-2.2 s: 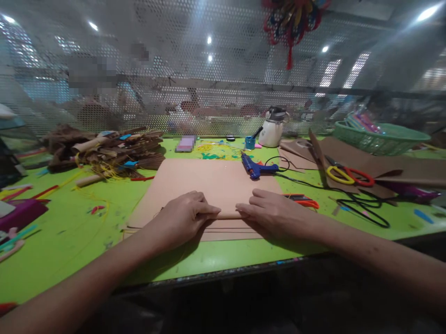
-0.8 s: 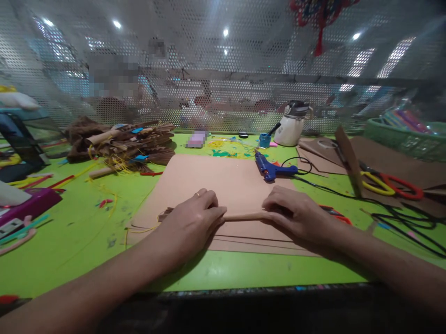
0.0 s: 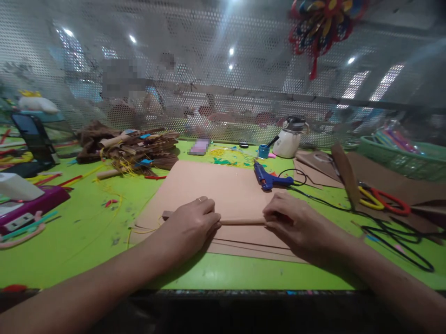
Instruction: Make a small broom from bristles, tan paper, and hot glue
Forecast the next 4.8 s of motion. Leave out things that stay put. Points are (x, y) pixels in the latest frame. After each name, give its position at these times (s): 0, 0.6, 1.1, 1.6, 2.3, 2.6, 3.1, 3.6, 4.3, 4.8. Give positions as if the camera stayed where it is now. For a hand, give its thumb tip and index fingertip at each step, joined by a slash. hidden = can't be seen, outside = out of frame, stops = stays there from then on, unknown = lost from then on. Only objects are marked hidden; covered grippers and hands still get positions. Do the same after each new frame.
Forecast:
small broom with tan paper handle: (233, 222) (234, 218) (232, 217) (230, 214) (230, 214) (230, 214) (228, 209) (229, 209) (227, 206) (226, 205)
left hand: (220, 219)/(214, 228) (220, 218)/(215, 224) (217, 215)/(217, 220) (219, 211)/(217, 218) (219, 211)/(214, 219) (220, 213)/(214, 218) (220, 209)/(219, 214) (219, 206)/(216, 214) (218, 200)/(221, 205) (221, 204)/(216, 209)
right hand: (267, 222)/(268, 225) (264, 215)/(263, 220) (263, 214)/(272, 227) (265, 222)/(267, 227) (263, 218)/(267, 225) (263, 216)/(268, 226) (261, 211)/(264, 216) (260, 211)/(263, 218) (259, 207)/(263, 214) (257, 210)/(261, 218)

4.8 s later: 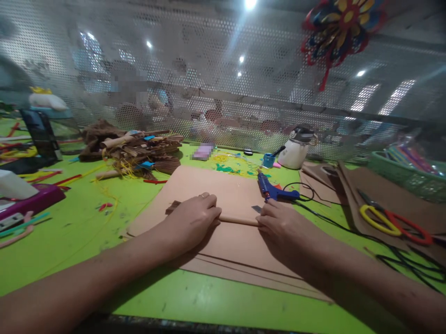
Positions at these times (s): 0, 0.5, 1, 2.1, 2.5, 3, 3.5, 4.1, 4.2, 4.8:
small broom with tan paper handle: (228, 219) (228, 217) (225, 217) (225, 216) (218, 209) (220, 188) (220, 189) (220, 190) (220, 188) (227, 180)
left hand: (223, 217)/(216, 222) (221, 214)/(215, 221) (216, 213)/(214, 220) (216, 213)/(211, 218) (206, 209)/(206, 216) (213, 194)/(218, 198) (234, 189)/(241, 200) (234, 192)/(233, 192) (228, 188)/(229, 189) (241, 188)/(236, 188)
right hand: (261, 227)/(265, 236) (255, 223)/(257, 228) (251, 220)/(256, 230) (244, 222)/(247, 225) (242, 219)/(243, 222) (258, 213)/(249, 209) (253, 213)/(238, 202) (246, 224)/(232, 198) (242, 224)/(235, 196) (240, 219)/(245, 240)

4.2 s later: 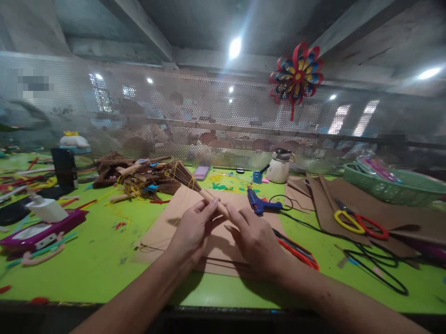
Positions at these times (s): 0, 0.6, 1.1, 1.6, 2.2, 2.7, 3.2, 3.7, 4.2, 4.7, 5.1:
small broom with tan paper handle: (215, 202) (219, 196) (215, 199) (221, 200) (219, 201) (220, 199) (219, 203) (216, 212) stops
blue hot glue gun: (259, 204) (259, 204) (259, 204) (259, 204) (259, 204) (259, 204) (259, 204) (258, 204) (257, 202) (272, 187) (276, 186)
left hand: (220, 201)/(221, 203) (228, 200)/(226, 201) (223, 205)/(225, 203) (227, 211)/(229, 209) (227, 210)/(229, 210) (227, 207)/(229, 210) unknown
right hand: (232, 229)/(226, 208) (231, 225)/(235, 241) (232, 231)/(233, 243) (231, 229)/(232, 242) (223, 231)/(230, 240) (223, 234)/(231, 241) (221, 237)/(228, 242) (267, 208)/(264, 206) (263, 209)/(260, 202) (266, 195)/(265, 191) (277, 190)/(272, 199)

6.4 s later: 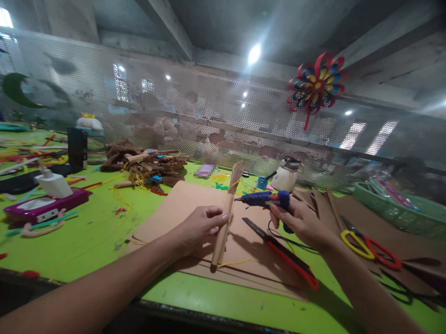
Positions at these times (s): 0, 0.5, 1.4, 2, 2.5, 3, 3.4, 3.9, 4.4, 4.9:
blue hot glue gun: (270, 200) (269, 201) (269, 202) (268, 199) (268, 201) (266, 204) (267, 204) (264, 209) (264, 210) (266, 207)
right hand: (272, 206)/(278, 226) (270, 207)/(279, 225) (270, 208)/(279, 227) (270, 206)/(278, 225) (270, 208)/(277, 226) (268, 210)/(275, 229) (268, 212)/(274, 227) (267, 218)/(273, 232) (267, 218)/(270, 233) (268, 215)/(270, 227)

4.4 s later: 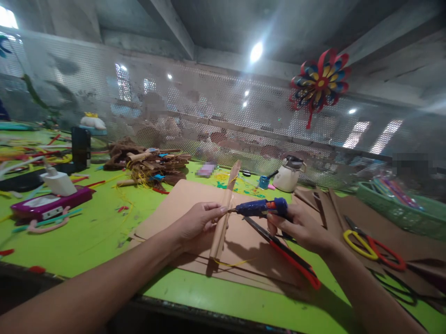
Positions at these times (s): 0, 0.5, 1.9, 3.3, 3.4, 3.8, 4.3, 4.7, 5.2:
blue hot glue gun: (266, 209) (268, 206) (267, 206) (269, 199) (270, 199) (271, 197) (271, 199) (271, 201) (266, 197)
right hand: (269, 217)/(272, 232) (270, 214)/(272, 226) (269, 214)/(273, 223) (272, 208)/(277, 218) (272, 208)/(277, 218) (273, 205)/(278, 216) (272, 206)/(278, 219) (271, 206)/(278, 220) (260, 204)/(261, 203)

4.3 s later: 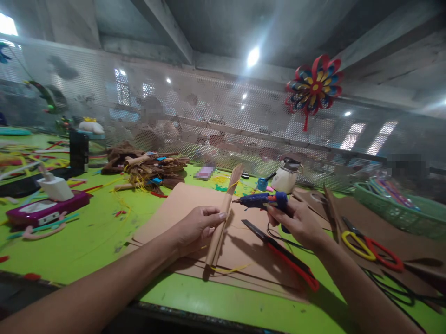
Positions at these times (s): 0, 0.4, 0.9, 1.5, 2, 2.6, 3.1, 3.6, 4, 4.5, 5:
small broom with tan paper handle: (223, 216) (223, 215) (221, 213) (220, 207) (226, 209) (233, 217) (235, 215) stops
blue hot glue gun: (268, 201) (267, 203) (264, 200) (239, 220) (239, 220) hidden hidden hidden hidden hidden hidden
left hand: (230, 217)/(228, 219) (229, 217)/(228, 217) (228, 215)/(225, 215) (227, 213)/(228, 214) (228, 219)/(235, 223) (231, 233)/(239, 241) (234, 221)/(238, 224) (242, 221)/(236, 224) (236, 217)/(233, 229) (232, 218)/(231, 230) (236, 220)/(235, 232)
right hand: (269, 208)/(275, 221) (268, 209)/(275, 222) (258, 206)/(259, 205) (227, 201)/(223, 205) (238, 203)/(229, 208) (243, 206)/(232, 206) (242, 199)/(237, 204) (237, 201)/(235, 209) (236, 202)/(235, 212) (229, 213)/(230, 216) (230, 210)/(234, 217)

